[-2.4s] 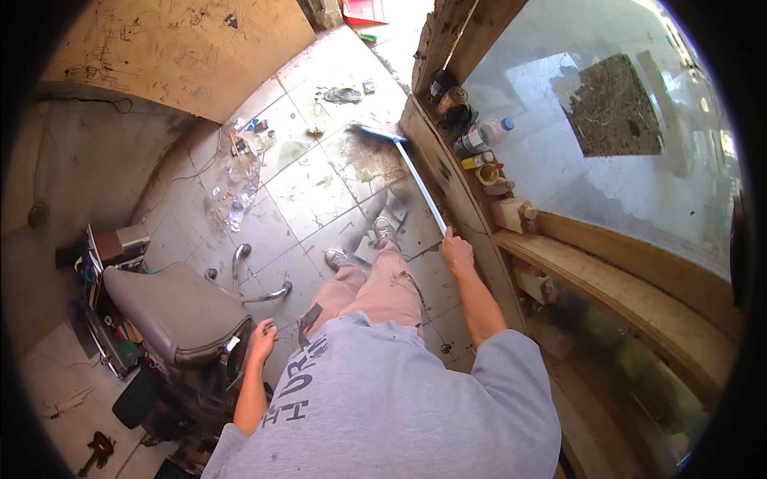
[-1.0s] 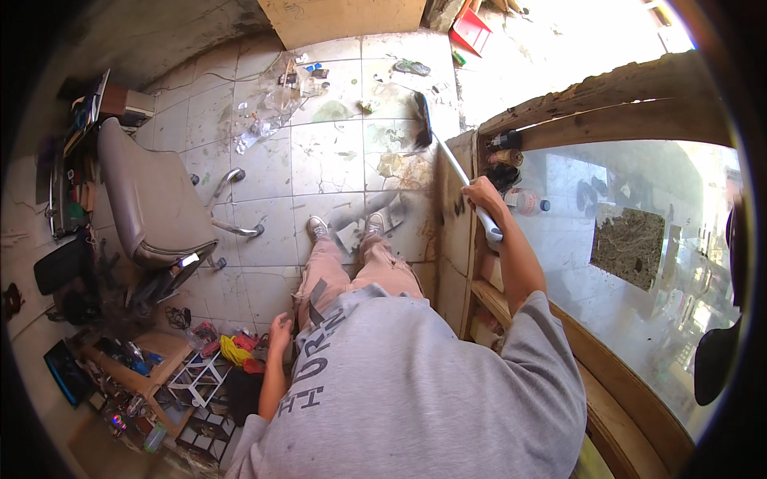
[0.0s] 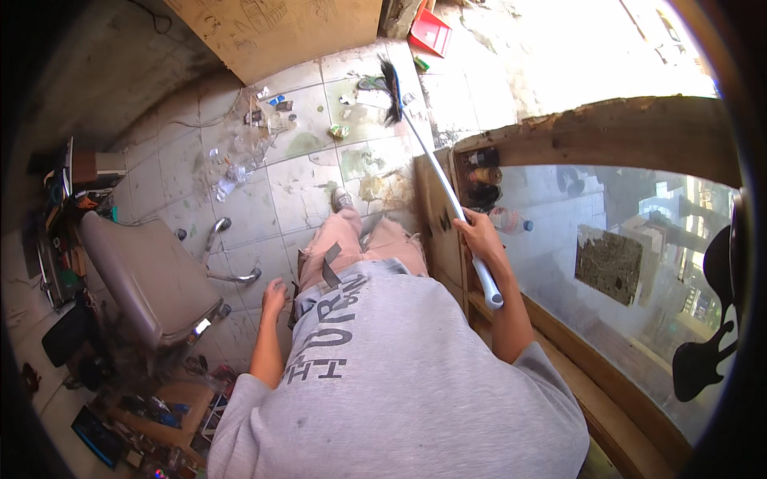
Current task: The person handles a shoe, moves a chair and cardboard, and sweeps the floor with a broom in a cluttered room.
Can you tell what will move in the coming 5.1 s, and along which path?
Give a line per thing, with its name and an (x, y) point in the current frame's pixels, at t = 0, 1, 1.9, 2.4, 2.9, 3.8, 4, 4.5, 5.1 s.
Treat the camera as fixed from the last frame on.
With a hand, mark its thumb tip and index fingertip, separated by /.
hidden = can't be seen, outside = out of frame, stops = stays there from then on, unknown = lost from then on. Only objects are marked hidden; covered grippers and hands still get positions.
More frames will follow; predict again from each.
broom with pale blue handle: (431, 158) (327, 167) (415, 112) (330, 174) (285, 245) (278, 250) (295, 273) (302, 294) (275, 310)
gray padded office chair: (156, 285) (156, 285) (156, 285) (157, 291) (161, 310) (278, 358) (304, 368) (343, 376) (366, 388)
left hand: (286, 287)/(283, 281) (277, 244)/(274, 240) (198, 351)/(184, 369) (162, 316)/(135, 331) (189, 347)/(171, 354) (336, 437)/(312, 444) (370, 440)/(344, 451) (425, 444)/(403, 454) (463, 431)/(442, 448)
right hand: (459, 223)/(457, 222) (403, 212)/(400, 211) (459, 132)/(469, 141) (395, 177)/(409, 184) (342, 234)/(359, 236) (337, 243)/(343, 235) (342, 257)/(350, 252) (348, 280)/(353, 271) (308, 292)/(312, 285)

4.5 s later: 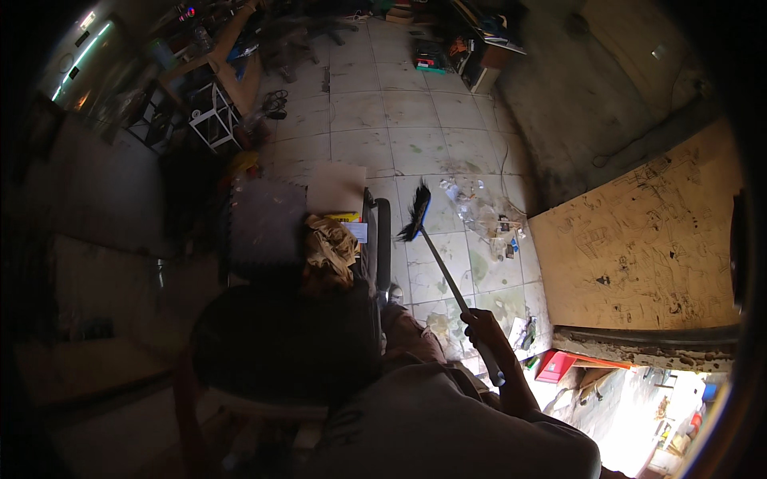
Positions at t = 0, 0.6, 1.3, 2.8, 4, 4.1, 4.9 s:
broom with pale blue handle: (445, 272) (410, 236) (452, 198) (417, 130) (391, 94) (385, 88) (361, 41)
gray padded office chair: (300, 287) (271, 313) (270, 292) (258, 285) stops
left hand: (205, 376)/(191, 346) (221, 424)/(197, 398) (230, 304)/(218, 281) (233, 142)/(234, 129) (259, 60)/(262, 56) (261, 58)/(264, 53) (245, 52)/(246, 52)
right hand: (464, 316)/(463, 320) (431, 274)/(432, 278) (479, 221)/(479, 231) (425, 137)/(425, 142) (379, 98)/(378, 101) (373, 93)/(372, 96) (358, 48)/(357, 51)

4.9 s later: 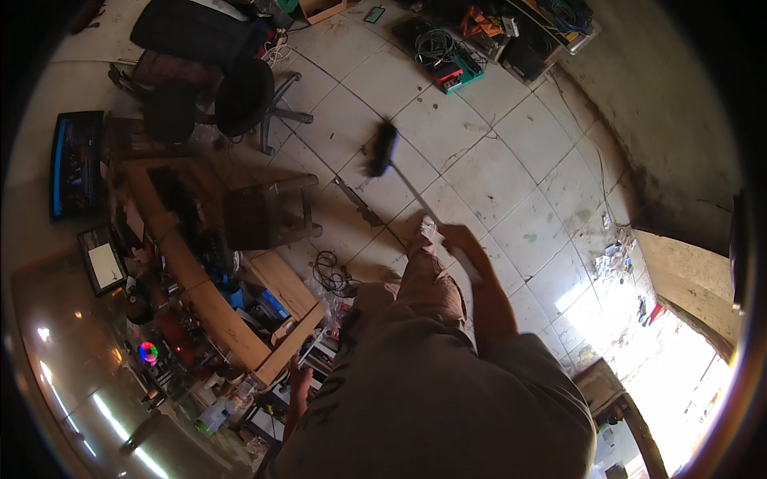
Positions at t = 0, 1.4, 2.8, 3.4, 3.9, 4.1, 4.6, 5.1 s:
broom with pale blue handle: (415, 194) (413, 118) (573, 186) (539, 137) (616, 229) (600, 199) (582, 242) (543, 202)
left hand: (311, 367)/(298, 353) (277, 139)/(278, 124) (371, 103)/(377, 87) (377, 87)/(387, 70) (351, 114)/(362, 94) (354, 115)/(370, 97) (365, 90)/(376, 74) (381, 98)/(394, 84)
right hand: (435, 228)/(439, 233) (412, 156)/(413, 149) (562, 212)/(558, 219) (531, 165)/(531, 161) (596, 236)/(591, 241) (584, 233)/(577, 236) (568, 260)/(564, 265) (534, 246)/(528, 245)

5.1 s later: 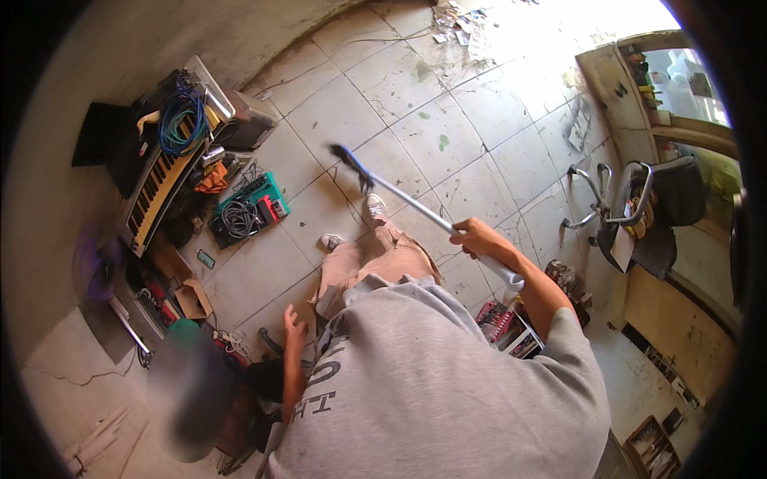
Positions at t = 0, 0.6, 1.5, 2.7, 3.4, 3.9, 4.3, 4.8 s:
broom with pale blue handle: (416, 206) (424, 165) (376, 135) (368, 62) (373, 21) outside outside outside
left hand: (304, 324)/(290, 306) (299, 320)/(286, 301) (324, 343)/(309, 328) (305, 263)/(287, 253) (311, 143)/(296, 127) (328, 113)/(317, 105) (291, 60)/(280, 56) (310, 75)/(305, 66)
right hand: (458, 238)/(456, 232) (453, 213)/(454, 210) (397, 173)/(401, 177) (402, 74)/(401, 81) (405, 37)/(408, 43) (463, 5)/(465, 14) (415, 5)/(418, 9) outside

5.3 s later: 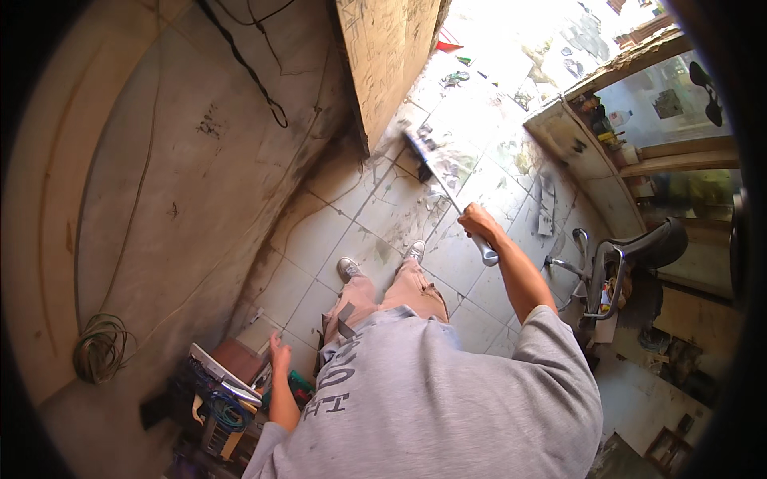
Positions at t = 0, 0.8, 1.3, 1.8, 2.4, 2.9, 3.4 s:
broom with pale blue handle: (445, 188) (485, 156) (474, 166) (494, 144) (519, 95) (504, 102) (481, 155)
large tan board with doodles: (386, 57) (386, 57) outside outside (265, 49) (211, 128) (188, 145)
left hand: (289, 348)/(276, 331) (309, 180)/(296, 167) outside outside outside/(229, 11) (92, 371)/(88, 344) (111, 395)/(107, 375)
right hand: (462, 221)/(467, 228) (503, 193)/(505, 199) (492, 242)/(493, 234) (516, 179)/(515, 185) (546, 123)/(550, 131) (520, 139)/(520, 145) (503, 190)/(502, 196)

